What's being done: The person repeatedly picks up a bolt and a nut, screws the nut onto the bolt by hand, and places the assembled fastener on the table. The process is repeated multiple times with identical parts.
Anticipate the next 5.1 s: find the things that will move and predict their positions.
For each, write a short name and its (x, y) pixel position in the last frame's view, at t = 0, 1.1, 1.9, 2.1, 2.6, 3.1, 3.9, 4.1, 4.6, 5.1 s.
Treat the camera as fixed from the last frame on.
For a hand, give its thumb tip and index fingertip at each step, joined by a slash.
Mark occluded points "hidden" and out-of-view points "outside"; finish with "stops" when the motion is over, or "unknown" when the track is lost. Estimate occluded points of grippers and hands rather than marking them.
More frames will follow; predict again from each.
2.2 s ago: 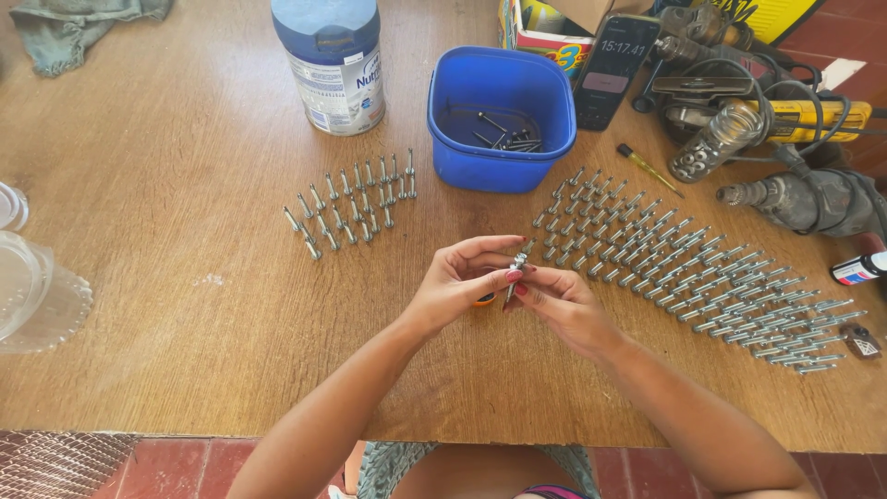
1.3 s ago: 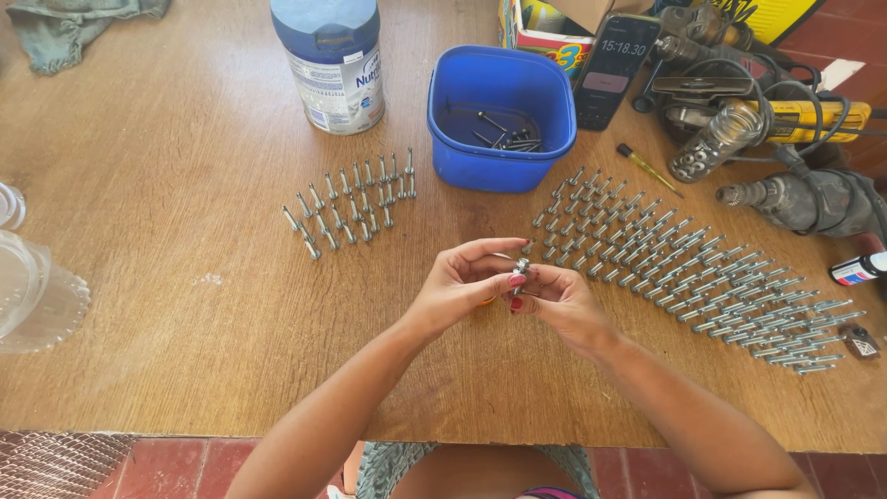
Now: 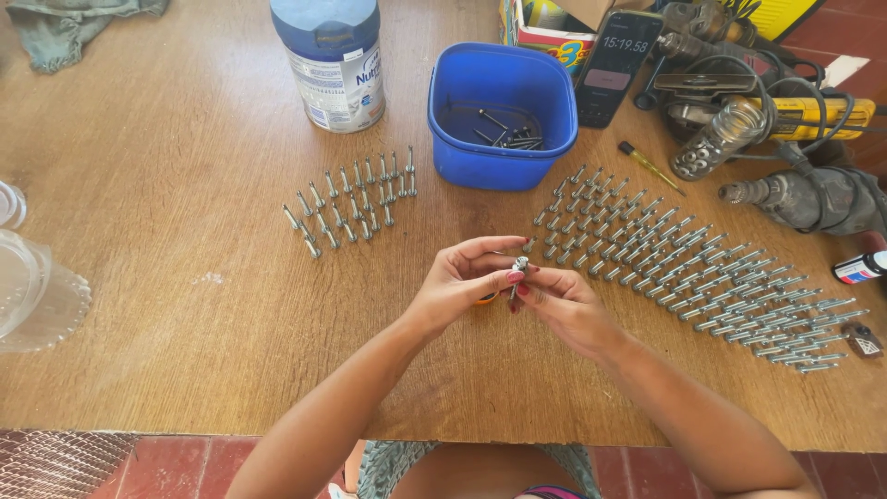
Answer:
silver bolt with silver nut: (517, 277) (516, 276) (512, 275) (514, 275) (514, 269) (520, 276) (513, 270) (514, 270) (522, 258) (541, 241)
left hand: (523, 279)/(526, 239) (523, 275)/(526, 237) (513, 268)/(518, 234) (516, 269)/(521, 233) (510, 265)/(518, 233) (517, 272)/(526, 234) (518, 269)/(519, 233) (519, 271)/(519, 233) (506, 242)/(503, 217) (484, 272)/(483, 267)
right hand: (522, 288)/(502, 270) (514, 292)/(503, 281) (513, 292)/(499, 280) (510, 297)/(503, 282) (510, 291)/(499, 280) (506, 300)/(504, 286) (516, 286)/(504, 275) (513, 288)/(505, 276) (518, 280)/(507, 274) (538, 258)/(529, 248)

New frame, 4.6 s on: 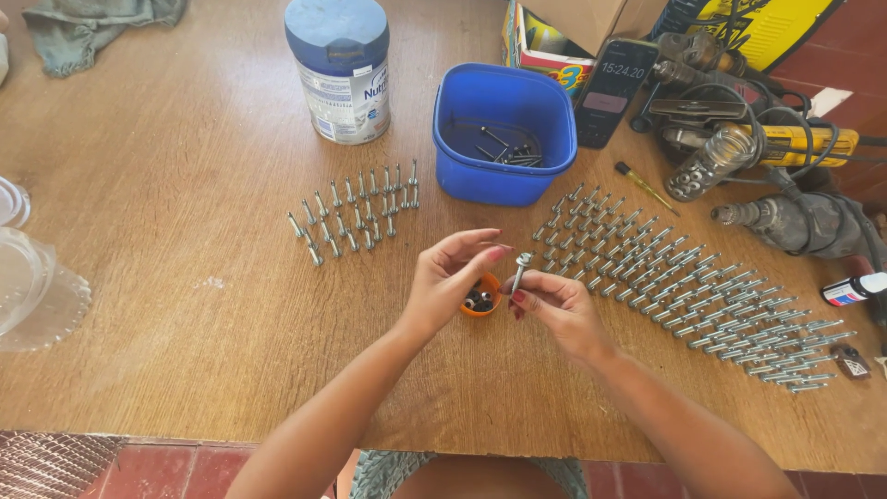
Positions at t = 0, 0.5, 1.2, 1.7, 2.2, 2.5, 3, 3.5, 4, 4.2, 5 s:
silver bolt with silver nut: (520, 272) (539, 256) (539, 140) hidden hidden hidden hidden hidden hidden hidden hidden
silver bolt: (391, 226) (391, 226) (391, 226) (391, 226) (391, 226) (391, 222) (450, 211) (540, 257) (531, 262) (513, 275) (515, 271)
left hand: (505, 255)/(503, 231) (482, 285)/(481, 280) (480, 298)/(482, 298) (474, 299)/(477, 299) (477, 299)/(487, 301) (488, 296)/(484, 298) (501, 282)/(504, 279) (506, 274)/(505, 256) (498, 260)/(499, 244) (500, 265)/(498, 250) (496, 266)/(491, 248)
right hand: (516, 293)/(505, 287) (536, 272)/(527, 262) (551, 139)/(547, 131) (517, 141)/(510, 139) (404, 220)/(392, 204) (396, 228)/(392, 213) (455, 212)/(450, 205) (558, 244)/(548, 242) (529, 274)/(524, 258) (515, 287)/(512, 272) (524, 276)/(519, 266)

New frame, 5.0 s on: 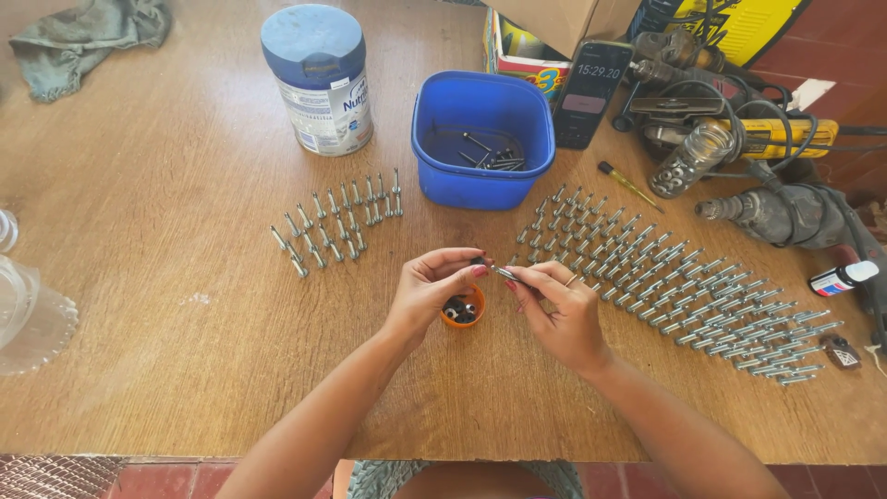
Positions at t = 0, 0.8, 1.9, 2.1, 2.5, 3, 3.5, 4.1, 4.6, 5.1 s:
small black nut: (478, 262) (490, 275) (488, 267) (487, 266) (495, 279) (487, 262) (490, 269) stops
left hand: (487, 271)/(482, 253) (495, 287)/(490, 265) (493, 282)/(488, 262) (492, 281)/(489, 261) (499, 293)/(497, 271) (491, 278)/(488, 257) (496, 282)/(496, 261) stops
right hand: (514, 280)/(510, 269) (517, 285)/(517, 271) (526, 278)/(526, 263) (524, 278)/(522, 265) (536, 265)/(530, 303) (522, 282)/(528, 249) (530, 272)/(525, 269) (523, 281)/(525, 252) (531, 271)/(521, 278) (518, 283)/(523, 259)

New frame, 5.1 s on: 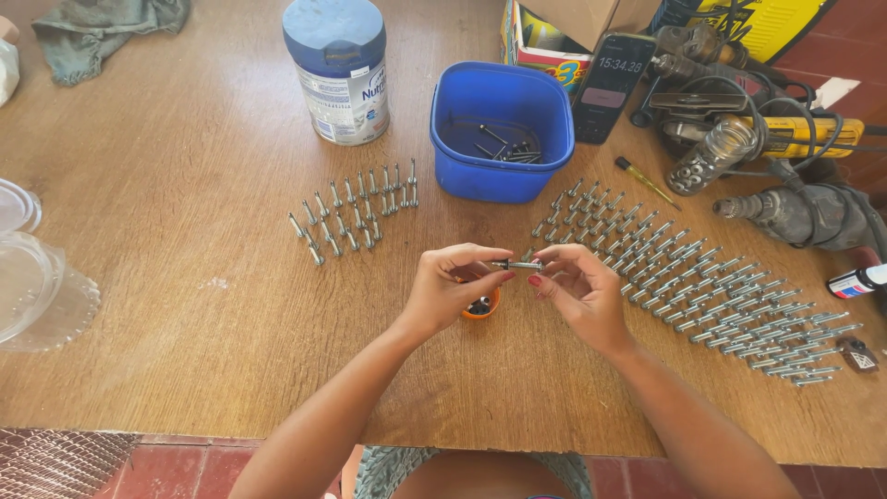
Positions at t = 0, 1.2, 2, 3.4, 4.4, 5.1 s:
right hand: (532, 277)/(537, 254) (545, 263)/(542, 301) (541, 270)/(536, 262) (545, 265)/(537, 293) (540, 267)/(531, 277) (529, 274)/(531, 262)

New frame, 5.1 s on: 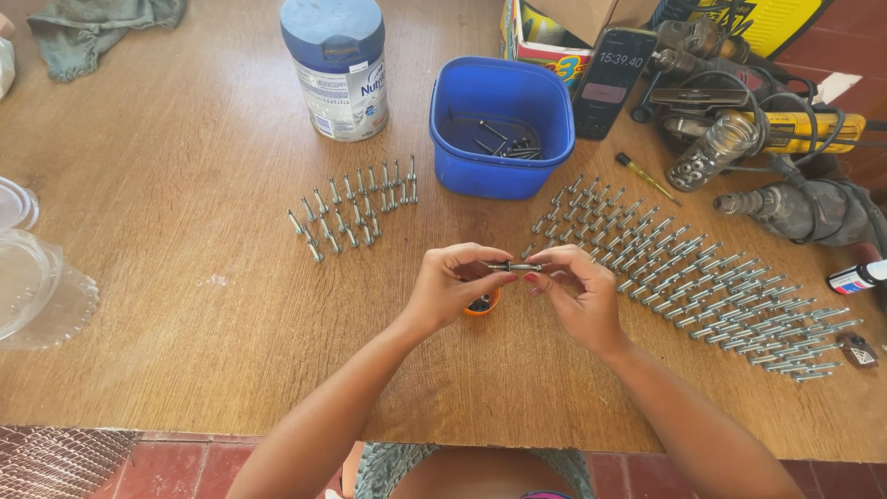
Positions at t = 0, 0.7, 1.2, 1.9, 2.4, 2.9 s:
right hand: (529, 272)/(532, 260) (540, 269)/(527, 268) (525, 278)/(531, 263) (545, 266)/(539, 306) (525, 278)/(530, 265) (526, 281)/(518, 287)

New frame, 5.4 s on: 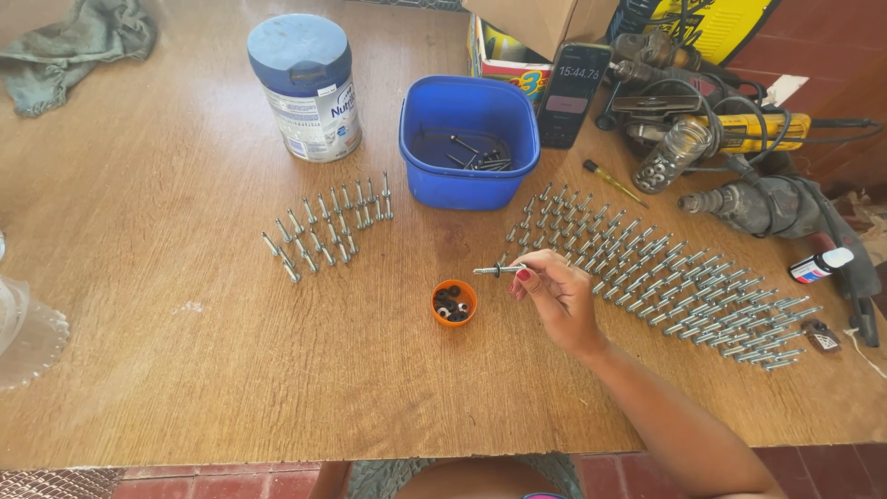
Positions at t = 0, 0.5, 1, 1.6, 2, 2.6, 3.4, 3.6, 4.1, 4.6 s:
silver bolt: (500, 269) (500, 268) (497, 270) (500, 268) (488, 278) (490, 279) (483, 282) (488, 285) (483, 282) (492, 290)
small black nut: (498, 269) (497, 268) (494, 270) (489, 269) (482, 278) (483, 279) (479, 282) (485, 285) (480, 281) (488, 290)
right hand: (522, 270)/(510, 270) (524, 268)/(511, 271) (520, 270)/(508, 268) (514, 272)/(507, 261) (502, 279)/(501, 264) (500, 285)/(503, 267) (502, 281)/(497, 280) (507, 276)/(501, 302) (503, 285)/(502, 274) (510, 277)/(511, 313)

